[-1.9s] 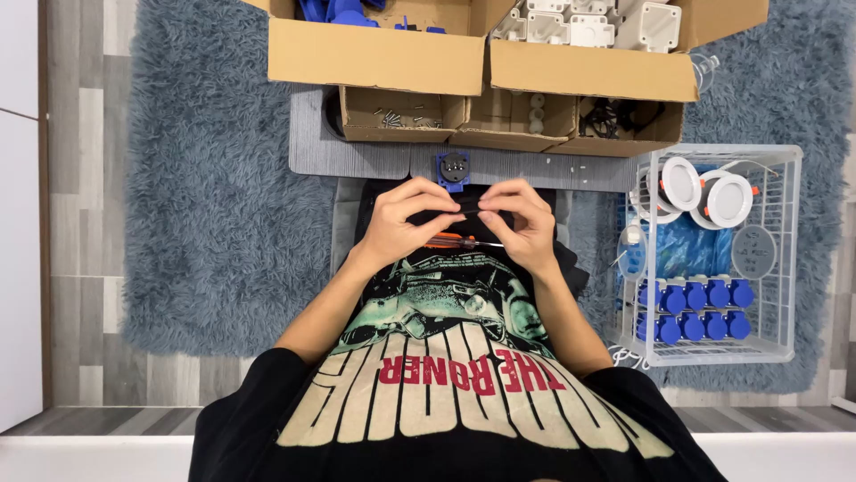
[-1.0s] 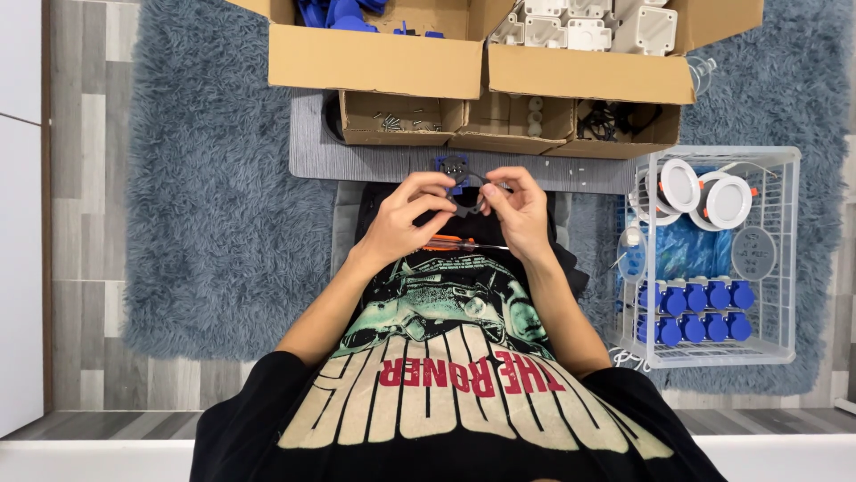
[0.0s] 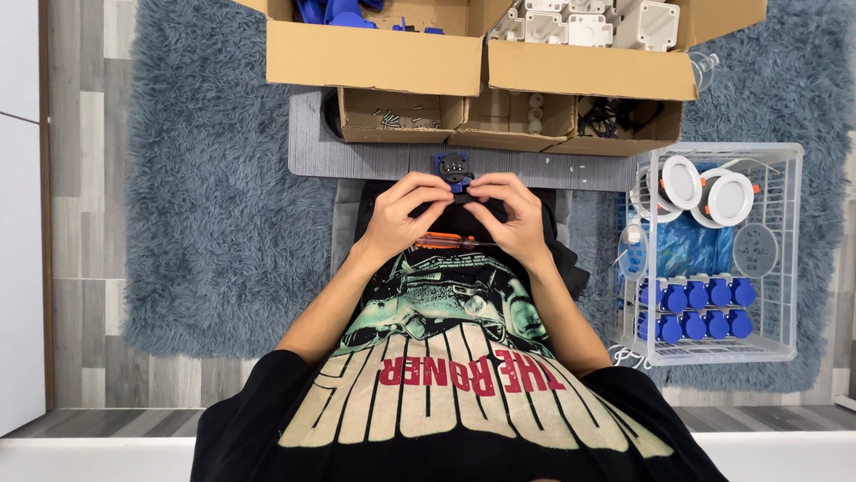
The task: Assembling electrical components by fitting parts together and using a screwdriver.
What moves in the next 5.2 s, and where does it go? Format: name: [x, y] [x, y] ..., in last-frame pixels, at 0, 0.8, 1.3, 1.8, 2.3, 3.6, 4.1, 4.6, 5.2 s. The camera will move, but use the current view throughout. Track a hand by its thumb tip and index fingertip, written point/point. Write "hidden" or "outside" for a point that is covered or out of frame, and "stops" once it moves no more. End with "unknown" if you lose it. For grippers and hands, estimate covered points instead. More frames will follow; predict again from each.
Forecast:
blue socket with black terminal core: [453, 170] [453, 170] [453, 170] [453, 170] [453, 170] [453, 170] [453, 170] [456, 179] [462, 193]
black rubber gasket: [463, 197] [462, 191] [459, 173] [460, 174] [458, 171] [453, 177] [452, 176] [457, 182] [461, 197]
left hand: [445, 196]/[449, 197] [445, 199]/[450, 198] [444, 183]/[449, 185] [444, 184]/[449, 186] [447, 185]/[449, 184] [458, 198]/[443, 159] [457, 198]/[442, 159] [457, 205]/[444, 161] [460, 213]/[457, 174]
right hand: [465, 200]/[469, 191] [476, 194]/[476, 194] [479, 178]/[472, 179] [477, 177]/[471, 177] [472, 182]/[468, 179] [470, 186]/[468, 184] [468, 186]/[467, 186] [483, 180]/[480, 167] [478, 182]/[476, 175]

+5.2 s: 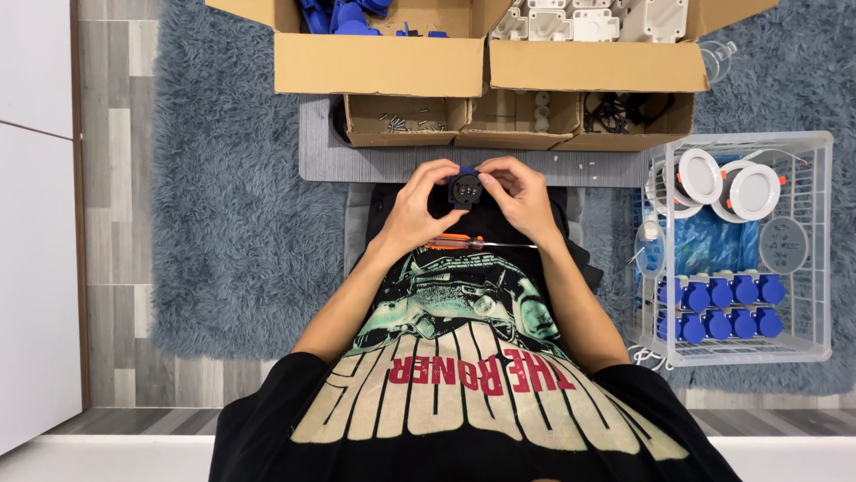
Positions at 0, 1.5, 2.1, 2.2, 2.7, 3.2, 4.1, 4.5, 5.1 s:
blue socket with black terminal core: [465, 187] [463, 196] [465, 202] [465, 202] [459, 198] [445, 187] [432, 183] [426, 181] [419, 176]
black rubber gasket: [464, 191] [463, 200] [464, 204] [464, 204] [458, 200] [445, 187] [434, 181] [429, 178] hidden
white plastic socket housing: [658, 20] [658, 20] [658, 20] [658, 20] [658, 20] outside outside outside [484, 178]
left hand: [464, 208]/[458, 169] [450, 191]/[453, 184] [449, 196]/[466, 179] [448, 195]/[464, 176] [440, 191]/[457, 171] [433, 205]/[441, 157] [440, 214]/[435, 149] [434, 210]/[421, 157] [416, 181]/[417, 144]
right hand: [481, 177]/[479, 169] [477, 186]/[477, 178] [481, 185]/[480, 177] [480, 185]/[479, 176] [481, 179]/[479, 174] [635, 48]/[641, 31] outside outside [488, 198]/[493, 186]

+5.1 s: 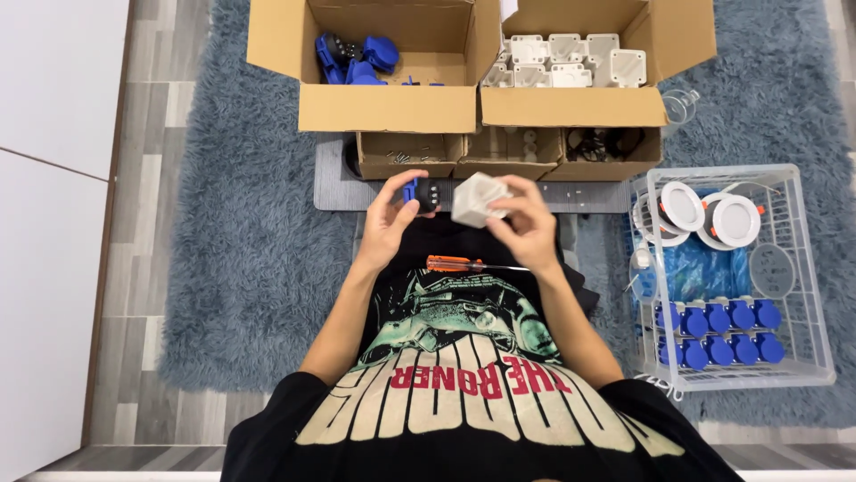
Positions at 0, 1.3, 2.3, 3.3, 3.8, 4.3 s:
blue socket with black terminal core: [421, 195] [455, 207] [429, 207] [433, 215] stops
white plastic socket housing: [479, 201] [469, 208] [445, 196] [449, 209] stops
left hand: [418, 203]/[419, 172] [465, 230]/[456, 188] [446, 201]/[445, 178] [448, 214]/[449, 196] stops
right hand: [483, 219]/[487, 207] [458, 229]/[476, 185] [452, 217]/[454, 170] [466, 130]/[484, 126] [462, 132]/[486, 123] [468, 123]/[479, 120]

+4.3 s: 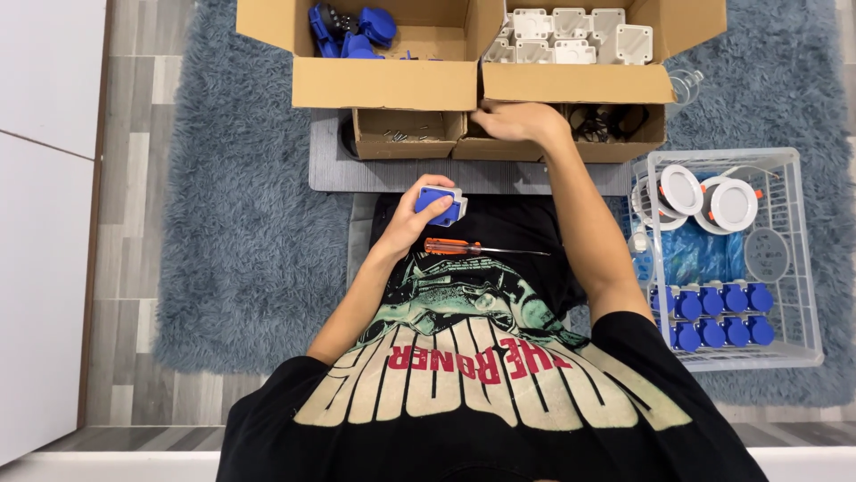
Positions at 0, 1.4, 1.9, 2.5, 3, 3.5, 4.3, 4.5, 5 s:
blue socket with black terminal core: [436, 205] [430, 203] [429, 203] [433, 202] [449, 206] [455, 211] [448, 203] [434, 190] [450, 186]
white plastic socket housing: [452, 199] [447, 196] [447, 195] [447, 191] [452, 189] [455, 192] [457, 191] [445, 182] [438, 191]
small white threaded plug: hidden [486, 195] [463, 202] [463, 202] [476, 201] [478, 202] [474, 203] [459, 186] hidden
left hand: [451, 204]/[453, 187] [442, 196]/[447, 182] [442, 197]/[446, 181] [449, 199]/[446, 179] [468, 210]/[459, 183] [476, 218]/[459, 186] [464, 201]/[456, 176] [460, 211]/[437, 164] [450, 211]/[449, 164]
right hand: [471, 109]/[481, 108] [484, 205]/[490, 194] [465, 213]/[463, 197] [467, 207]/[465, 198] [472, 208]/[476, 201] [479, 194]/[476, 194] [481, 207]/[478, 219] [477, 237]/[479, 233] [463, 260]/[463, 245]

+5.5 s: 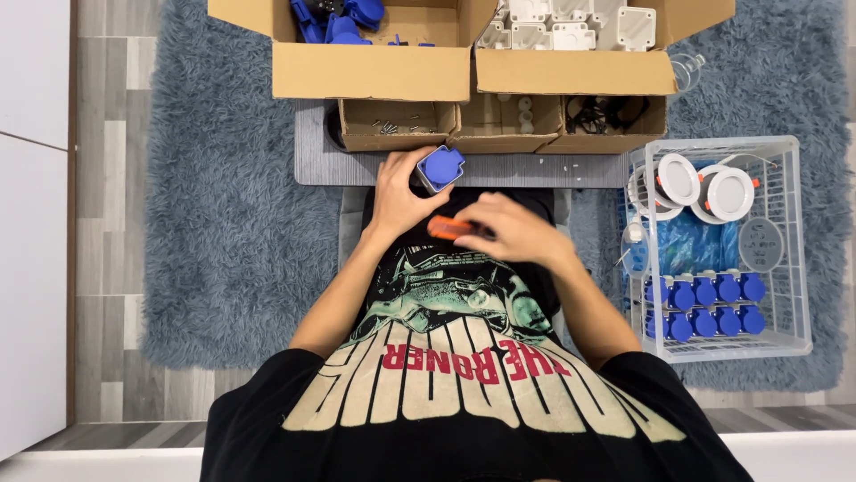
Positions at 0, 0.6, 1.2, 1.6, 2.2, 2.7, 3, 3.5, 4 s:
white plastic socket housing: [432, 175] [433, 178] [437, 181] [446, 181] stops
orange-handled screwdriver: [463, 230] [518, 150] [460, 126] [467, 125] [543, 145] [542, 157] stops
small metal screw: hidden hidden hidden hidden [425, 142] [418, 164] stops
left hand: [450, 188]/[434, 148] [451, 190]/[434, 152] [446, 196]/[442, 151] [467, 191]/[450, 154] [442, 171]/[425, 151] [419, 170]/[424, 155] [415, 168]/[417, 161] [407, 170]/[410, 164] [410, 170]/[410, 164]
right hand: [464, 241]/[462, 228] [557, 163]/[616, 125] [468, 140]/[474, 116] [466, 139]/[487, 120] [586, 152]/[631, 132] [581, 160]/[626, 138] [586, 165]/[631, 141] [588, 163]/[632, 142] [572, 164]/[625, 140]

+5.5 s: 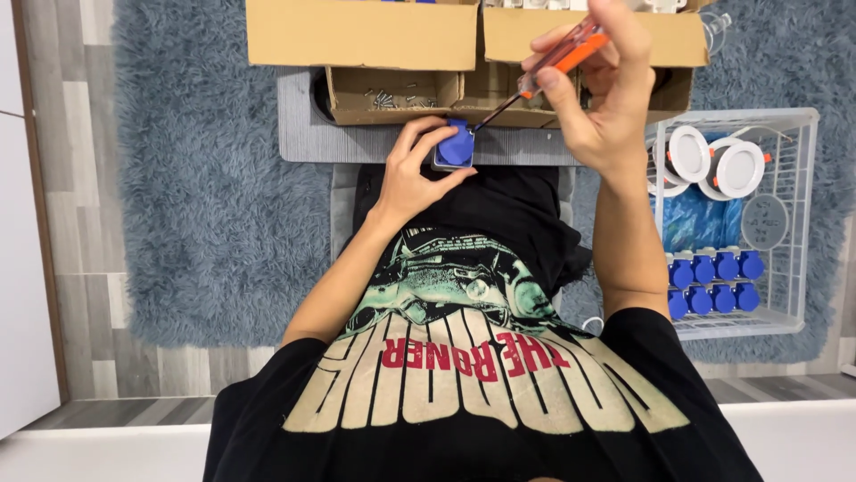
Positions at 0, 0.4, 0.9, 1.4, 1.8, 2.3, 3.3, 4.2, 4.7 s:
orange-handled screwdriver: [538, 80] [515, 74] [514, 76] [512, 73] [508, 85] [509, 75] [512, 79] stops
right hand: [540, 71]/[593, 5] [500, 86]/[535, 5] [515, 87]/[509, 3] [483, 66]/outside [521, 102]/[500, 20] [472, 64]/outside [482, 76]/outside [514, 86]/[509, 4] [479, 80]/[506, 19]

